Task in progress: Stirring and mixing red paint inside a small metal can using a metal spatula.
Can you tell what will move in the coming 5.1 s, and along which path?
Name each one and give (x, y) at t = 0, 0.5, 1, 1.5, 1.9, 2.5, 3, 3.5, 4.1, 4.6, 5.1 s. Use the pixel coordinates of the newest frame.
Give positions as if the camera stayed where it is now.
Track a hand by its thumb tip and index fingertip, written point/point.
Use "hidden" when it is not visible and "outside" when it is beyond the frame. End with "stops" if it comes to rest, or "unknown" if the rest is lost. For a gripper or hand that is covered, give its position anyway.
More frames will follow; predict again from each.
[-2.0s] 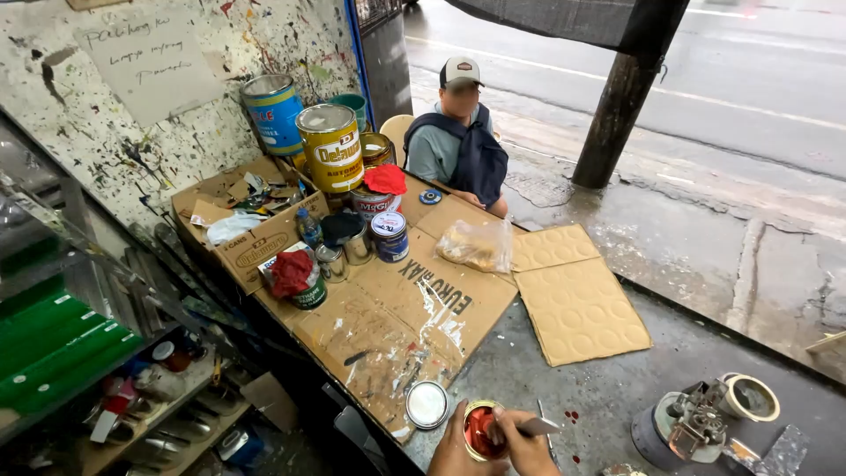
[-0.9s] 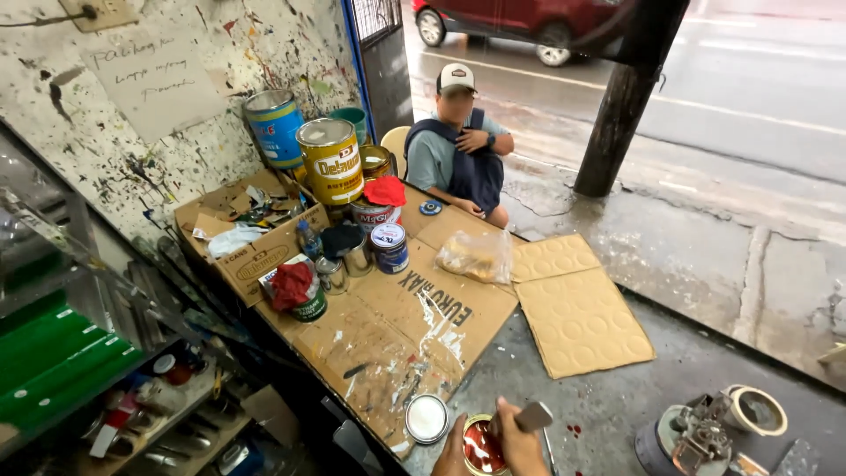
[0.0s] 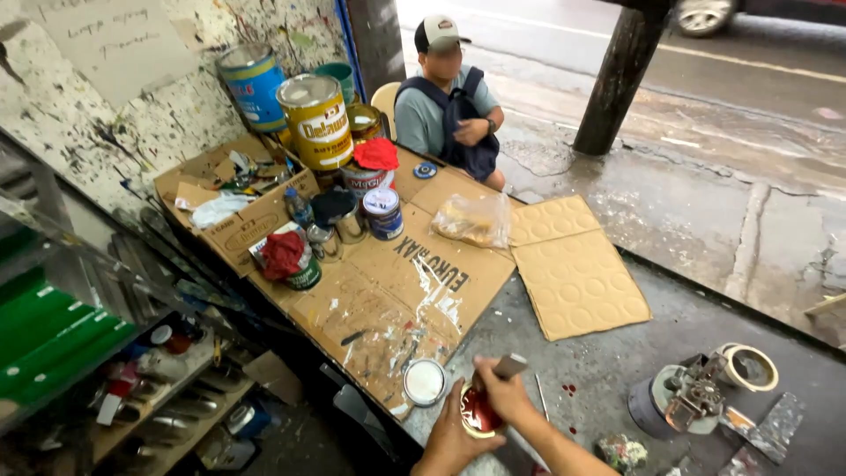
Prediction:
long metal spatula: (497, 377) (535, 393) (507, 388) (515, 367) (547, 379) (550, 398) (505, 373) (536, 403) (532, 433) (506, 427) (513, 419)
left hand: (503, 444)/(457, 378) (504, 438)/(461, 376) (502, 443)/(462, 378) (503, 448)/(462, 380) (503, 445)/(460, 380) (503, 447)/(462, 381) (501, 452)/(457, 384) (496, 447)/(456, 382) (486, 433)/(481, 379) (471, 435)/(473, 366) (463, 443)/(464, 366)
right hand: (478, 360)/(482, 385) (522, 367)/(518, 395) (484, 377)/(485, 396) (497, 348)/(497, 376) (538, 353)/(534, 378) (544, 374)/(535, 401) (486, 357)/(487, 380) (525, 378)/(520, 402) (519, 406)/(508, 421) (508, 409)/(495, 408) (508, 397)/(494, 413)

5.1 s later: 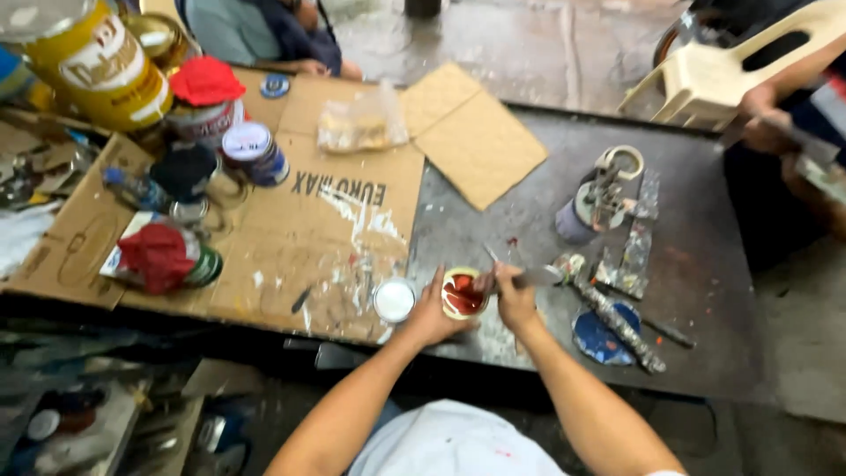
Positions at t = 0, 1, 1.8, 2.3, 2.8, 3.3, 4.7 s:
long metal spatula: (513, 280) (515, 269) (517, 266) (540, 267) (482, 252) (514, 249) (503, 244)
left hand: (475, 327)/(435, 263) (480, 317)/(437, 259) (488, 311)/(432, 264) stops
right hand: (501, 265)/(492, 286) (511, 247)/(502, 274) (513, 243)/(505, 268) (557, 242)/(531, 263) (463, 239)/(464, 260) (505, 226)/(501, 247) (485, 230)/(486, 245)

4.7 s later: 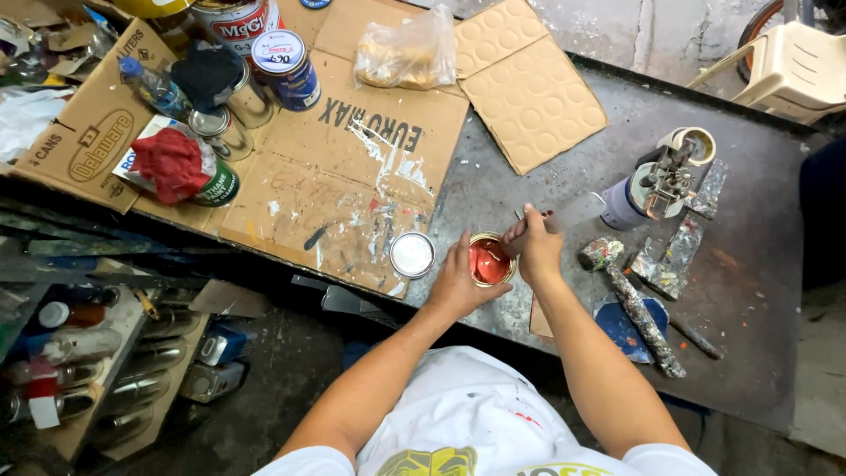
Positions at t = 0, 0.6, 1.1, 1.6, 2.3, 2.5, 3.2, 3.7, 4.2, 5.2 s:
long metal spatula: (546, 225) (563, 265) (550, 269) (530, 243) (555, 240) stops
left hand: (509, 293)/(461, 230) (508, 293)/(462, 229) (509, 294)/(462, 230) (510, 295)/(465, 235) (514, 292)/(467, 230) (511, 296)/(462, 237) (489, 325)/(448, 271) (510, 298)/(471, 230) (508, 298)/(469, 230) (506, 297)/(463, 230)
right hand: (528, 206)/(525, 222) (554, 239)/(542, 261) (524, 250)/(513, 271) (511, 224)/(505, 247) (653, 114)/(658, 98) (577, 219)/(618, 121) (509, 302)/(546, 96) outside outside outside

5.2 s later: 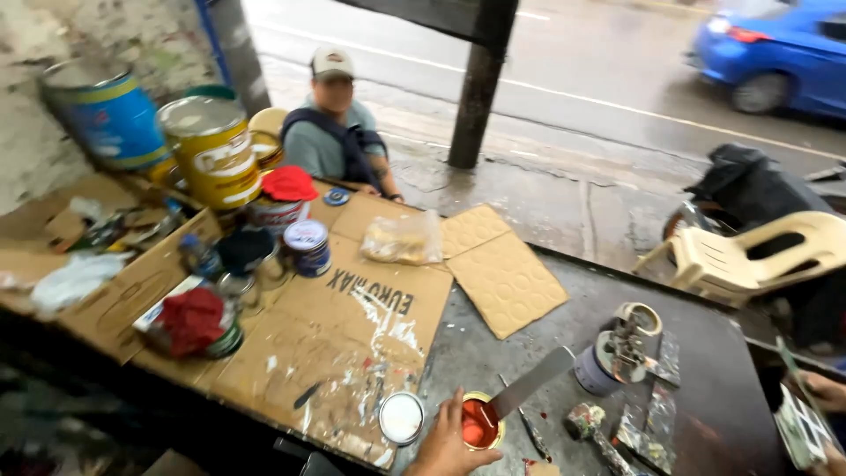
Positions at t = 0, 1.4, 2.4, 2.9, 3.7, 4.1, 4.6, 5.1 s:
long metal spatula: (529, 383) (529, 383) (514, 382) (505, 380) (514, 387) (492, 378) (492, 378) (496, 384)
right hand: (745, 288)/(739, 303) (622, 186)/(589, 198) (528, 366)/(503, 364) (507, 369)/(488, 382) (517, 351)/(511, 344) outside/(242, 211) (513, 250)/(504, 236) (490, 377)/(477, 381)

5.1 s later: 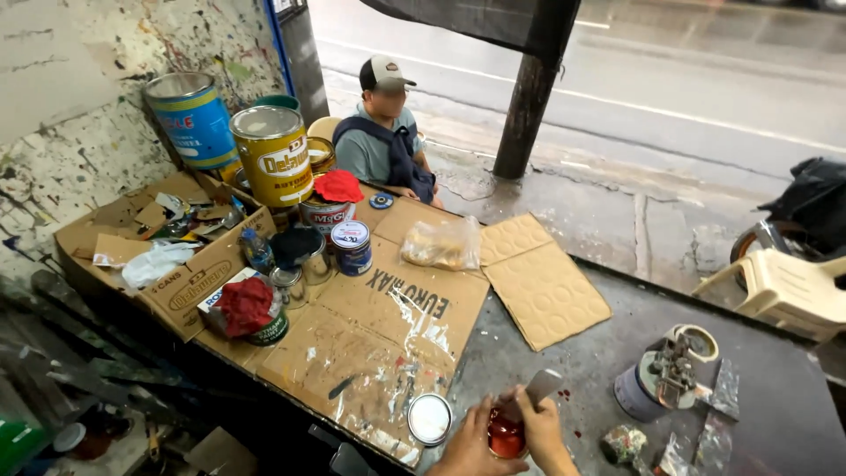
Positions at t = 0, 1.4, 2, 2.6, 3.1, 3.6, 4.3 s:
long metal spatula: (529, 397) (553, 395) stops
right hand: (525, 390)/(511, 393) (703, 368)/(733, 343) (686, 355)/(703, 343) (721, 304)/(778, 232) unknown

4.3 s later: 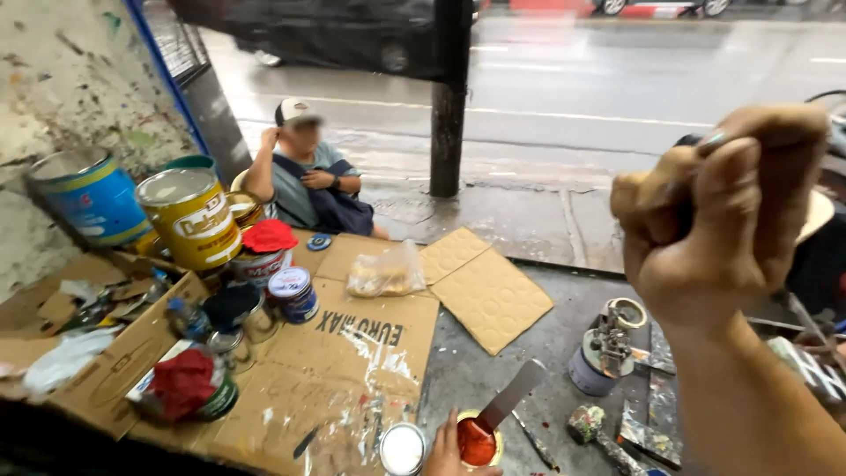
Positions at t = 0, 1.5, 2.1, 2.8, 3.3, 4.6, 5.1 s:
long metal spatula: (510, 397) (500, 409) (518, 410) (505, 409) (504, 406) (505, 386) (493, 386)
right hand: (709, 168)/(700, 161) (482, 402)/(483, 412) (492, 401)/(493, 423) (478, 401)/(479, 421) (479, 398)/(481, 420) (517, 326)/(510, 333) (408, 272)/(402, 282)

